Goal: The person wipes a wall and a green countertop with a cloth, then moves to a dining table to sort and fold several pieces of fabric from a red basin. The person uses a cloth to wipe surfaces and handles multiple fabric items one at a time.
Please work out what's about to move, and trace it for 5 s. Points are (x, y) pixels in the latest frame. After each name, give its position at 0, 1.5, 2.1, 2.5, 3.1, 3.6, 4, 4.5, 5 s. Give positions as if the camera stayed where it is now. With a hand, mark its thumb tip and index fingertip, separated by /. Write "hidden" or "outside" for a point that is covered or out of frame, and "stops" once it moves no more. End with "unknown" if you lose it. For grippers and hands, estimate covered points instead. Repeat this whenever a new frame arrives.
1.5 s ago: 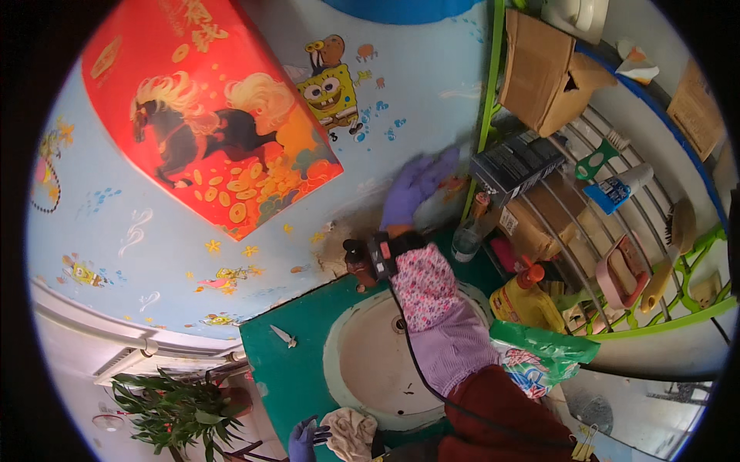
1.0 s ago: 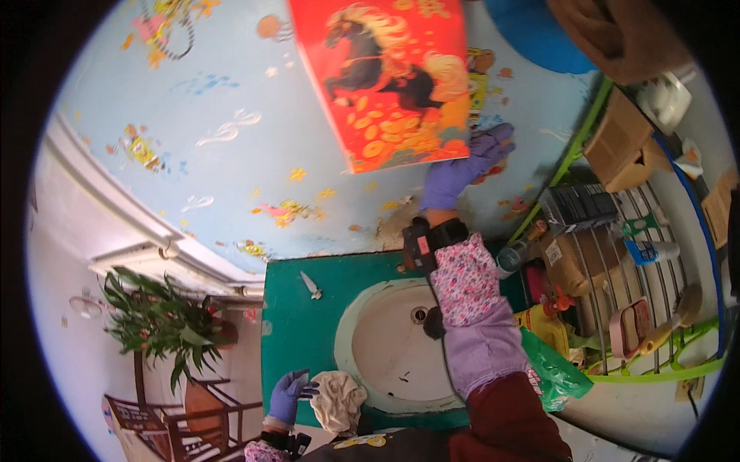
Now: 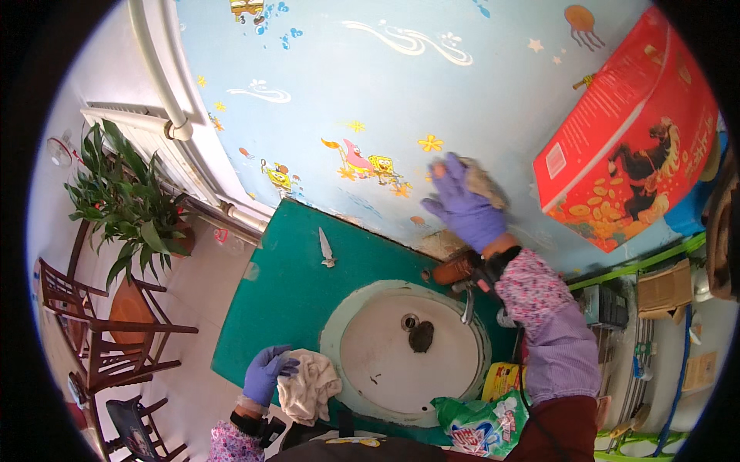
small grey-beige wiping rag: (481, 185) (554, 26) (376, 190) outside (360, 204) outside outside (321, 182) (280, 50)
left hand: (283, 355)/(290, 347) (244, 358)/(251, 352) (251, 357)/(258, 354) (241, 351)/(249, 346) (235, 363)/(241, 360) (239, 352)/(239, 350) (238, 345)/(238, 341) (217, 371)/(217, 363) (215, 355)/(214, 346)
right hand: (427, 203)/(431, 166) (462, 18)/outside (361, 203)/(343, 186) outside (342, 211)/(332, 199) unknown

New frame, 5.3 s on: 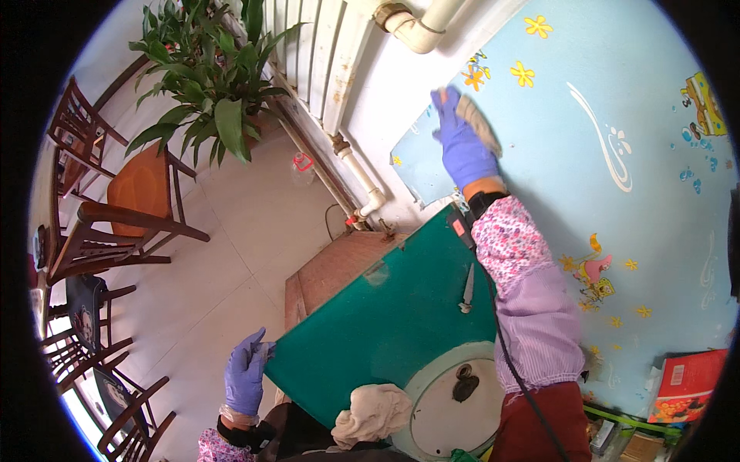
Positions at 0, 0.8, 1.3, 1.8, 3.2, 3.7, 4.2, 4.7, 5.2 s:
small grey-beige wiping rag: (478, 125) (572, 267) (488, 362) (521, 353) (482, 284) (440, 269) (424, 331) (446, 376) (446, 376)
large cream towel: (372, 415) (372, 415) (372, 415) (372, 415) (372, 415) (372, 415) (372, 415) (372, 415) (426, 412)
small metal blade: (468, 289) (468, 289) (468, 289) (446, 266) (258, 352) (259, 355) (319, 321) (317, 346) (321, 343)
left hand: (262, 351)/(261, 334) (289, 358)/(289, 339) (468, 313)/(462, 274) (437, 274)/(431, 264) (247, 367)/(251, 357) (250, 367)/(254, 357) (303, 341)/(312, 328) (303, 356)/(308, 348) (310, 350)/(312, 345)
right hand: (439, 129)/(444, 93) (534, 262)/(547, 231) (471, 347)/(488, 328) (488, 312)/(515, 319) (455, 277)/(479, 268) (422, 272)/(433, 250) (408, 336)/(407, 316) (390, 404)/(400, 374) (453, 391)/(451, 375)

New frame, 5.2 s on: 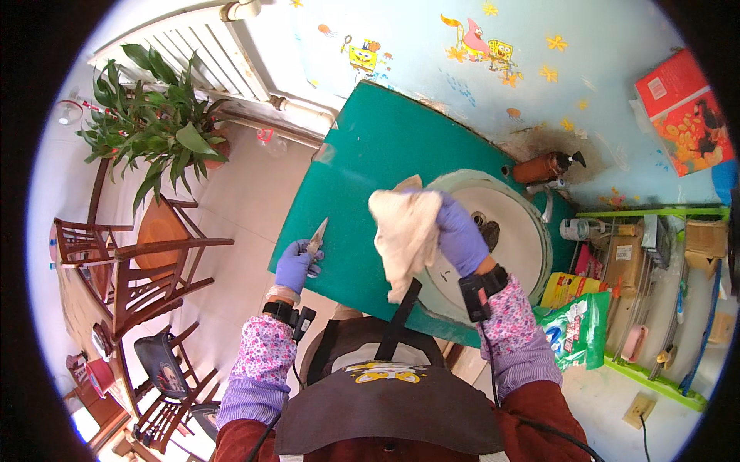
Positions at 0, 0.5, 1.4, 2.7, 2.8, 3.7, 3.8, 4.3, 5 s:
small grey-beige wiping rag: (408, 184) (408, 184) (408, 184) (502, 145) (497, 150) (431, 143) (432, 152) (369, 262) (328, 145)
large cream towel: (405, 237) (482, 93) (421, 81) (395, 113) stops
small metal blade: (318, 237) (320, 237) (319, 238) (279, 254) (280, 254) (283, 254) (284, 252) (285, 250) (262, 250)
left hand: (314, 247)/(316, 245) (317, 244)/(320, 244) (317, 246)/(319, 246) (274, 264)/(274, 264) (273, 265)/(273, 265) (276, 265)/(276, 266) (277, 266)/(277, 266) (278, 261)/(279, 263) (261, 255)/(270, 250)
right hand: (424, 209)/(412, 195) (534, 58)/(520, 40) (457, 75)/(450, 68) (482, 149)/(494, 142) (479, 148)/(496, 145) (416, 165)/(420, 142) (419, 176)/(416, 152) (370, 278)/(352, 267) (336, 150)/(340, 136)

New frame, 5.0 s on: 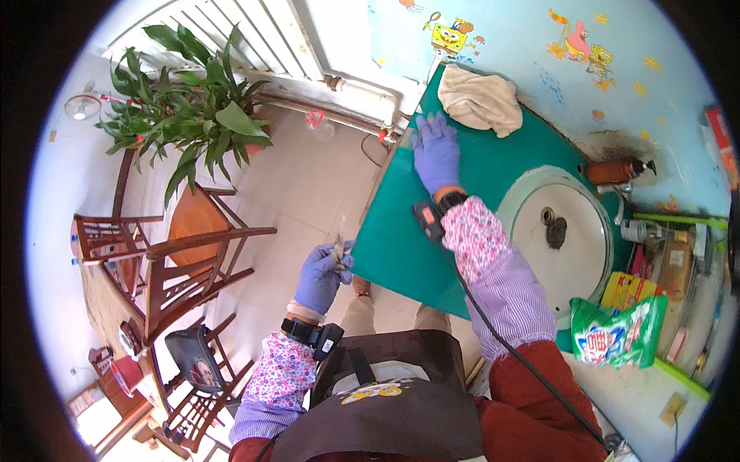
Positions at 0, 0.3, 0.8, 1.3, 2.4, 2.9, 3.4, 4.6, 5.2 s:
small grey-beige wiping rag: (423, 131) (382, 210) (487, 288) (482, 289) (440, 262) (530, 313) (542, 310) hidden (539, 308)
large cream towel: (479, 100) (479, 100) (479, 100) (479, 100) (487, 101) (473, 100) (437, 142) (449, 155) (449, 155)
small metal blade: (339, 247) (341, 218) (440, 180) (485, 99) (529, 132) (529, 132) (484, 188) stops
green detergent bag: (616, 333) (616, 333) (616, 333) (616, 333) (616, 333) (616, 333) (616, 333) (645, 312) (622, 115)
left hand: (334, 253)/(343, 246) (333, 225)/(341, 219) (422, 180)/(429, 179) (475, 102)/(468, 104) (479, 107)/(489, 71) (492, 131)/(493, 116) (430, 185)/(455, 165) (665, 295)/(662, 295) (607, 19)/(609, 29)
right hand: (416, 136)/(419, 121) (370, 233)/(376, 207) (467, 303)/(477, 286) (462, 308)/(473, 285) (423, 276)/(433, 255) (512, 315)/(530, 305) (527, 314)/(543, 304) (522, 312)/(535, 301) (525, 313)/(535, 301)

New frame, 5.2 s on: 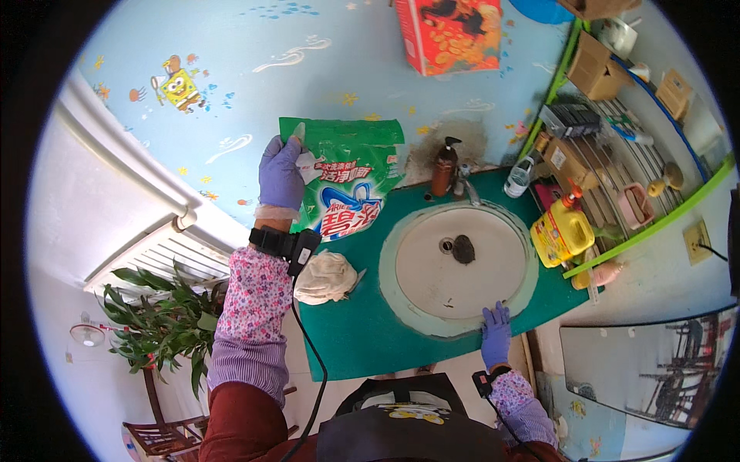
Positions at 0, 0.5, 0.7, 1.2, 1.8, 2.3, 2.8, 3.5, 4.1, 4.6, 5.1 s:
small grey-beige wiping rag: (495, 312) (498, 316) (499, 315) (495, 317) (490, 319) (534, 307) (541, 303) (523, 307) (549, 288) (488, 329) (484, 327)
green detergent bag: (345, 177) (288, 200) (288, 201) (300, 198) (298, 205) stops
left hand: (288, 137)/(297, 137) (254, 183)/(253, 180) (248, 182)/(252, 178) (263, 203)/(256, 189) (256, 248)/(250, 242) (329, 321)/(325, 308) (343, 337)/(332, 319) (331, 355)/(312, 326) (334, 347)/(309, 319) (343, 341)/(313, 313) (339, 345)/(315, 313)
right hand: (483, 326)/(483, 311) (489, 328)/(489, 313) (489, 329)/(490, 315) (487, 329)/(489, 313) (474, 331)/(476, 319) (529, 304)/(532, 301) (541, 300)/(540, 300) (526, 306)/(524, 301) (552, 283)/(547, 288) (488, 328)/(488, 329) (481, 326)/(482, 327)

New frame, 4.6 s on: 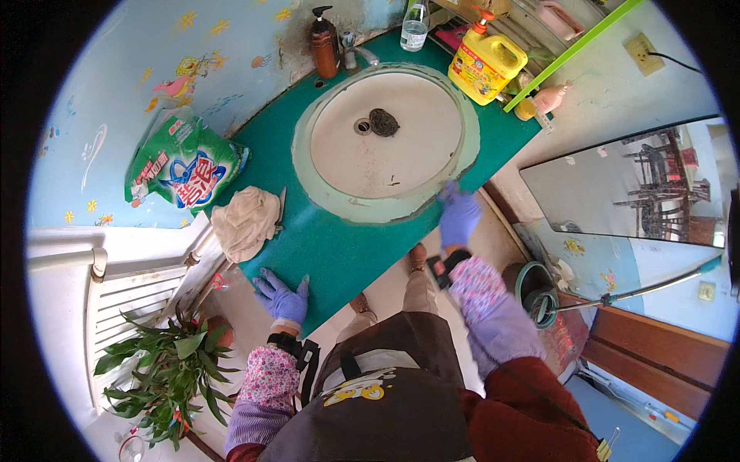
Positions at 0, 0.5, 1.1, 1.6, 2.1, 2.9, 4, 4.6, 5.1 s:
small grey-beige wiping rag: (449, 193) (444, 192) (397, 226) (340, 270) (338, 221) (335, 266) (348, 326) (344, 347) (335, 314)
left hand: (306, 280)/(262, 270) (305, 287)/(263, 269) (307, 283)/(266, 270) (286, 288)/(276, 269) (234, 380)/(242, 374) (255, 321)/(254, 305) (314, 294)/(307, 241) (335, 333)/(338, 332) (346, 301)/(349, 299)
right hand: (448, 192)/(448, 193) (440, 191)/(441, 192) (395, 232)/(391, 225) (337, 274)/(336, 266) (336, 225)/(337, 219) (333, 275)/(332, 268) (369, 333)/(362, 308) (356, 353)/(354, 341) (387, 360)/(382, 348)

